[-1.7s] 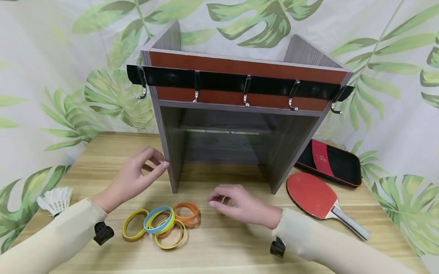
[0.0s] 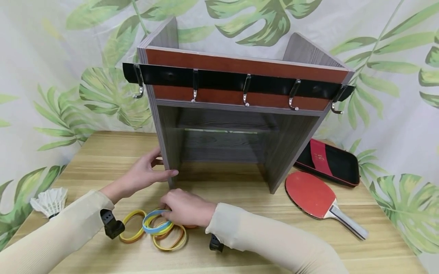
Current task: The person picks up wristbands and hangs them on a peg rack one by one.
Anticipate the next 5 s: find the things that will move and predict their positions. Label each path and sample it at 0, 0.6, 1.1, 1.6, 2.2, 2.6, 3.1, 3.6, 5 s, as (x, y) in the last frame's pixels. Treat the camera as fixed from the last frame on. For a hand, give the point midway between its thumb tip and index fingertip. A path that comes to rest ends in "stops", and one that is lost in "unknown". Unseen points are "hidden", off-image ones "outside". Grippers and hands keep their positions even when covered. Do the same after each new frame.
blue wristband: (158, 221) (158, 220) (158, 221) (158, 221) (156, 224) (150, 215) (139, 180) (128, 125) (144, 113)
right hand: (156, 214) (155, 211) (153, 211) (153, 209) (152, 208) (153, 199) (151, 168) (150, 137) (157, 148)

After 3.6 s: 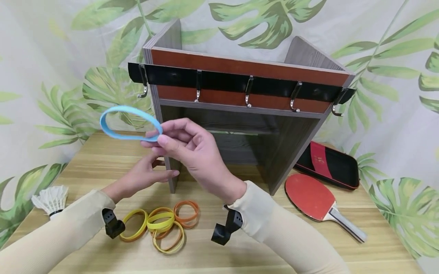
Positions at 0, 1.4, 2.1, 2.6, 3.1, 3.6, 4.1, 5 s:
blue wristband: (131, 124) (147, 113) stops
yellow wristband: (160, 221) (160, 221) (159, 221) (158, 221) (161, 218) (163, 202) (167, 155) (194, 115)
right hand: (153, 136) (159, 147) (150, 227) (158, 220) (163, 209) (166, 196) (179, 154) (201, 129)

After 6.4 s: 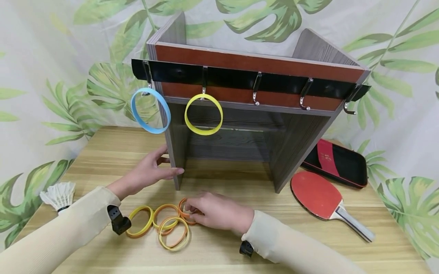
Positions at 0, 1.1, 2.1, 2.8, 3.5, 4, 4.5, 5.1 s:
orange wristband: (190, 209) (192, 201) (201, 172) (233, 131) (253, 112) (250, 115) stops
right hand: (181, 214) (191, 197) (206, 170) (237, 137) (254, 123) (246, 130) (207, 166) (175, 218)

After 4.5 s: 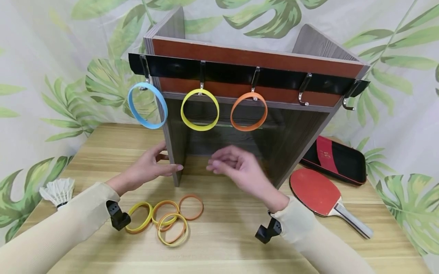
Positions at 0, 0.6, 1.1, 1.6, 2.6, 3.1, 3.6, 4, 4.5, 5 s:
yellow wristband: (172, 229) (172, 229) (174, 230) (174, 229) (207, 195) (246, 159) (287, 114) (291, 112) (291, 117) (295, 117)
right hand: (205, 162) (174, 214) (175, 218) (175, 217) (212, 189) (252, 158) (288, 126) (291, 124) (281, 130) (233, 164)

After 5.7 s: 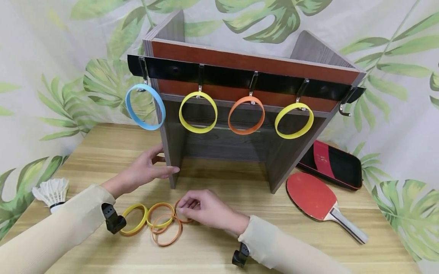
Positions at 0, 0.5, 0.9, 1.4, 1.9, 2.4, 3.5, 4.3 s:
orange wristband: (167, 231) (167, 231) (167, 232) (173, 227) (192, 211) (240, 190) (342, 120) (333, 126)
right hand: (172, 210) (165, 217) (165, 217) (169, 213) (195, 201) (243, 186) (339, 132) (317, 145)

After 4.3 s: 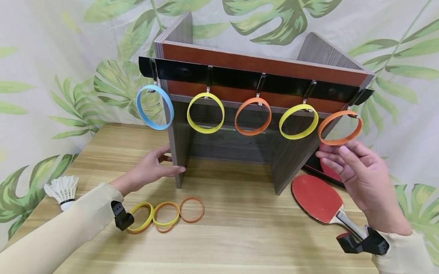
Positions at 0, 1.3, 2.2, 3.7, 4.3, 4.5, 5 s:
yellow wristband: (166, 214) (166, 214) (166, 211) (144, 160) (150, 107) (151, 102) (155, 107)
right hand: (323, 147) (166, 215) (162, 218) (162, 163) (164, 125) (163, 121) (163, 125)

